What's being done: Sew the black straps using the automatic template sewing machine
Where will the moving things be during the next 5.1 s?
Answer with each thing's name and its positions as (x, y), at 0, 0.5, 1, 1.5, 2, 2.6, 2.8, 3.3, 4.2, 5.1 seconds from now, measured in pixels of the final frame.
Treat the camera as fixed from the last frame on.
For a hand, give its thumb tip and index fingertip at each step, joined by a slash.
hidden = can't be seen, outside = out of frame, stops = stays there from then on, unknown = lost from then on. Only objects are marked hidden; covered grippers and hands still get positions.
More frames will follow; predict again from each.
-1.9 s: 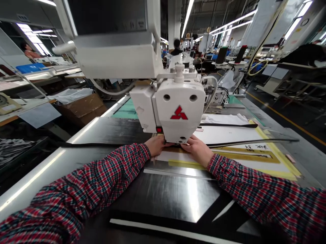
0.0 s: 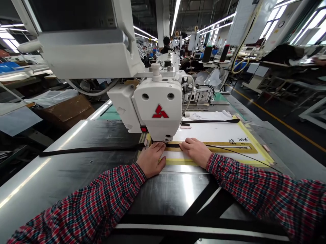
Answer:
black fabric strap: (211, 146) (217, 147) (219, 147) (202, 146) (190, 146) (187, 144) (189, 146) (192, 145) (190, 145) (184, 146)
left hand: (165, 158)/(167, 147) (165, 158)/(166, 146) (165, 158)/(166, 146) (154, 158)/(156, 146) (143, 158)/(148, 146) (184, 163)/(184, 147) (186, 160)/(186, 147) (195, 159)/(195, 145) (199, 161)/(197, 145) (162, 163)/(162, 145)
right hand: (182, 150)/(181, 149) (193, 151)/(191, 151) (193, 151)/(191, 150) (182, 151)/(181, 150) (173, 148)/(170, 148) (192, 144)/(189, 146) (196, 150)/(194, 148) (199, 148)/(199, 150) (201, 151)/(200, 150) (198, 150)/(196, 151)

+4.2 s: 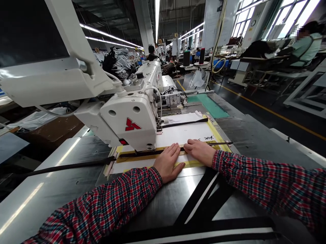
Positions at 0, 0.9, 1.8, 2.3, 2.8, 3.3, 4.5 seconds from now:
black fabric strap: (177, 149) (169, 151) (150, 154) (143, 155) stops
left hand: (185, 165)/(183, 148) (150, 172)/(149, 153) (128, 174)/(131, 155) (118, 173)/(123, 156) (148, 175)/(154, 160) (169, 162)/(171, 151) (151, 172)/(154, 157)
right hand: (188, 153)/(188, 153) (185, 153)/(184, 154) (166, 155)/(168, 156) (162, 154)/(158, 154) unknown

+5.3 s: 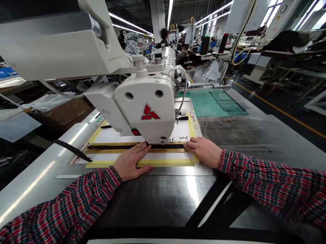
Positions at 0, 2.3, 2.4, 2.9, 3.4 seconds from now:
black fabric strap: (140, 146) (91, 148) (89, 150) (86, 154) (86, 154)
black fabric strap: hidden outside outside (180, 234) (186, 188)
left hand: (151, 167)/(151, 146) (87, 142)/(80, 148) (87, 142)/(81, 146) outside/(167, 212) (164, 188)/(160, 189)
right hand: (190, 151)/(186, 149) (190, 243)/(188, 209) outside/(185, 221) (207, 236)/(197, 231) (210, 186)/(208, 193)

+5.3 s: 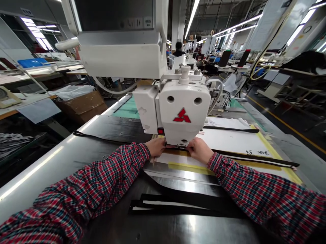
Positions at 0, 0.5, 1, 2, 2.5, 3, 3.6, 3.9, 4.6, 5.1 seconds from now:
black fabric strap: (224, 154) (226, 153) (231, 157) (236, 157) (237, 156) (225, 155) (207, 153) stops
left hand: (165, 147)/(175, 146) (166, 149)/(179, 147) (177, 160)/(178, 149) (175, 159)/(178, 149) (175, 159)/(177, 148) (168, 158)/(172, 147) (154, 156)/(161, 145) (152, 155)/(159, 144) (205, 164)/(201, 149) (212, 172)/(206, 151)
right hand: (189, 148)/(183, 151) (183, 153)/(179, 152) (184, 154)/(182, 151) (206, 157)/(205, 157) (208, 157)/(206, 156) (200, 157)/(200, 156) (185, 154)/(184, 152) (192, 149)/(188, 150) (212, 157)/(207, 153) (213, 157)/(212, 156)

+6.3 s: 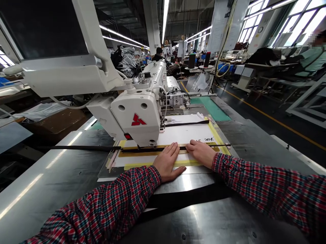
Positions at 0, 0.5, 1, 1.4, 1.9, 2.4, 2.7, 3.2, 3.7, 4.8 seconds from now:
black fabric strap: (176, 148) (175, 150) (171, 150) (163, 151) (152, 151) (147, 151) (143, 151) (144, 150) (145, 150) (142, 152)
left hand: (186, 170)/(181, 148) (154, 168)/(152, 151) (149, 169)/(149, 152) (139, 168)/(141, 152) (129, 164)/(132, 153) (121, 162)/(125, 153) (138, 174)/(146, 163) (176, 161)/(176, 149) (186, 163)/(182, 147) (151, 167)/(150, 152)
right hand: (190, 154)/(191, 154) (190, 154)/(191, 154) (186, 154)/(187, 155) (178, 155)/(179, 157) (166, 155)/(168, 156) (164, 152)/(161, 153) (183, 143)/(179, 147) (185, 151)/(182, 151) (186, 148)/(182, 151) (189, 152)/(185, 151)

